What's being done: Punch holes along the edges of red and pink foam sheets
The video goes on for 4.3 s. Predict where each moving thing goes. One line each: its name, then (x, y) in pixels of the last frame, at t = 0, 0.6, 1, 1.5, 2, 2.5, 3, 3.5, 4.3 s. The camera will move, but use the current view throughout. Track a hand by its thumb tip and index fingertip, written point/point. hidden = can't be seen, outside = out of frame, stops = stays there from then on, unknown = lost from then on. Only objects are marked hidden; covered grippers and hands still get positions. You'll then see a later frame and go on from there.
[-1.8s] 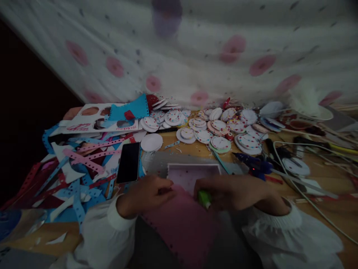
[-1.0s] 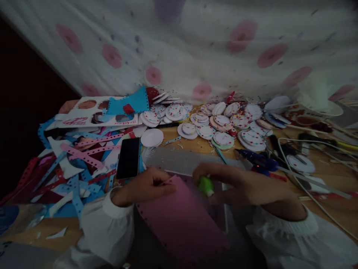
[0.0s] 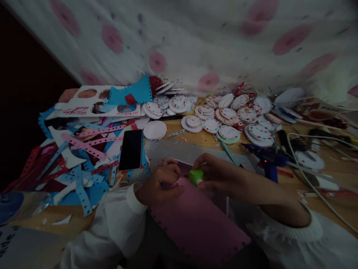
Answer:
pink sheet with punched edges: (197, 220) (197, 224) (194, 224) (195, 223) (193, 223) (192, 223) (194, 223) (192, 222) (187, 227)
small green hole punch: (196, 176) (195, 183) (192, 187) (194, 184) (193, 182) (192, 182) (192, 181) (191, 182) (186, 181)
left hand: (185, 188)/(166, 192) (187, 185)/(168, 191) (188, 190)/(177, 195) (185, 184)/(180, 191) (185, 183)/(177, 192) (185, 180)/(177, 189) (185, 181)/(177, 191) (185, 182)/(175, 190) (181, 182)/(170, 189)
right hand: (199, 186)/(197, 175) (195, 194)/(191, 181) (193, 201)/(185, 192) (195, 197)/(190, 190) (192, 195)/(183, 185) (191, 196)/(183, 185) (191, 195)/(182, 184) (189, 196)/(184, 186) (183, 191)/(184, 188)

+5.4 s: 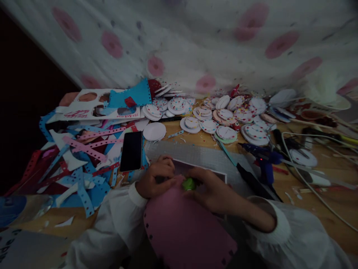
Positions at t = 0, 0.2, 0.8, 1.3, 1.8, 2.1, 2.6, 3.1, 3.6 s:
pink sheet with punched edges: (186, 226) (187, 226) (187, 224) (185, 223) (185, 220) (185, 220) (183, 218) (179, 214) (179, 214)
left hand: (180, 181)/(171, 186) (180, 181)/(172, 187) (178, 177)/(170, 184) (177, 177)/(170, 184) (175, 173)/(169, 180) (176, 174)/(169, 182) (171, 169)/(167, 178) (165, 162)/(159, 174) (166, 162)/(160, 174)

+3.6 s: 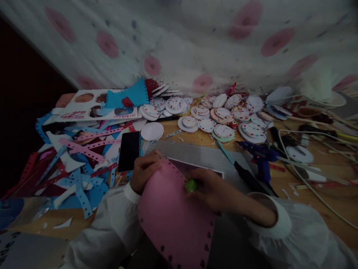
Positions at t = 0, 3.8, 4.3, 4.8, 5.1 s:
pink sheet with punched edges: (176, 213) (156, 203) (163, 197) (147, 206) (147, 234)
small green hole punch: (191, 185) (195, 190) (209, 179) (209, 181) (211, 186)
right hand: (190, 194)/(189, 192) (191, 202)/(190, 197) (205, 186)/(200, 180) (207, 184)/(203, 185) (206, 194)/(205, 188)

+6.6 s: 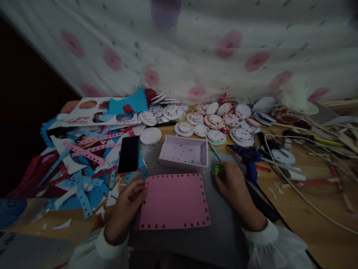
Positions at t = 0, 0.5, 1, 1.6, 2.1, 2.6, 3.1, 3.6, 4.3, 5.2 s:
pink sheet with punched edges: (174, 201) (179, 222) (182, 216) (181, 213) (183, 215) (182, 215) (183, 216) (169, 210) (168, 211) (162, 207)
long black knife: (262, 202) (262, 202) (262, 202) (262, 202) (262, 202) (262, 202) (262, 202) (247, 189) (256, 207) (226, 233)
left hand: (150, 189)/(148, 182) (157, 202)/(158, 197) (174, 206)/(180, 191) (173, 204)/(179, 193) (171, 202)/(179, 191) (164, 207)/(173, 189) (164, 204)/(168, 187) (154, 197)/(162, 183) (170, 205)/(166, 183) (187, 193)/(165, 172)
right hand: (214, 172)/(216, 166) (193, 195)/(189, 191) (190, 200)/(183, 195) (190, 201)/(184, 198) (193, 201)/(187, 197) (210, 202)/(204, 199) (212, 201)/(207, 202) (248, 193)/(255, 187) (261, 225)/(255, 210) (251, 251)/(233, 227)

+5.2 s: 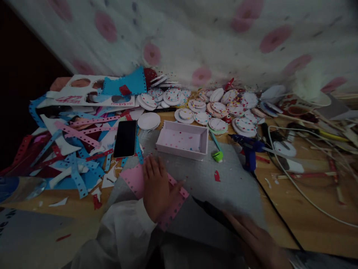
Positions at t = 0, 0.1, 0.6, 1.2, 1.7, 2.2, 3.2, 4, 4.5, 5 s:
long black knife: (218, 217) (213, 218) (207, 210) (211, 209) (210, 207) (209, 204) (208, 202) (201, 195) (195, 188) (193, 186)
left hand: (183, 179)/(161, 157) (181, 180)/(160, 158) (181, 183)/(160, 157) (187, 191)/(163, 161) (187, 191)/(162, 161) (187, 191)/(162, 162) (183, 189)/(163, 162) (184, 190)/(164, 161) (179, 190)/(164, 163) (168, 196)/(168, 178)
right hand: (240, 233)/(225, 212) (238, 235)/(220, 215) (223, 225)/(209, 205) (228, 220)/(211, 205) (230, 218)/(213, 203) (227, 213)/(211, 200) (227, 211)/(210, 199) (217, 203)/(201, 191) (212, 194)/(196, 184) (209, 192)/(194, 182)

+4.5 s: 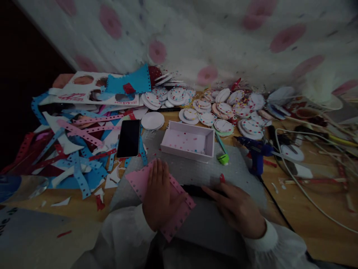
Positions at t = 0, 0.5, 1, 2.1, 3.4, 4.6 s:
pink sheet with punched edges: (161, 197) (161, 197) (160, 197) (162, 198) (162, 226) (183, 217)
long black knife: (201, 192) (199, 190) (188, 180) (193, 170) (256, 198) (256, 198)
left hand: (184, 193)/(169, 164) (172, 198)/(173, 180) (173, 198)/(173, 181) (171, 190)/(172, 178) (166, 165)/(163, 167) (171, 153)/(174, 145)
right hand: (219, 198)/(202, 187) (215, 196)/(199, 185) (198, 187)/(187, 175) (201, 182)/(196, 164) (222, 210)/(225, 192) (213, 208)/(205, 208)

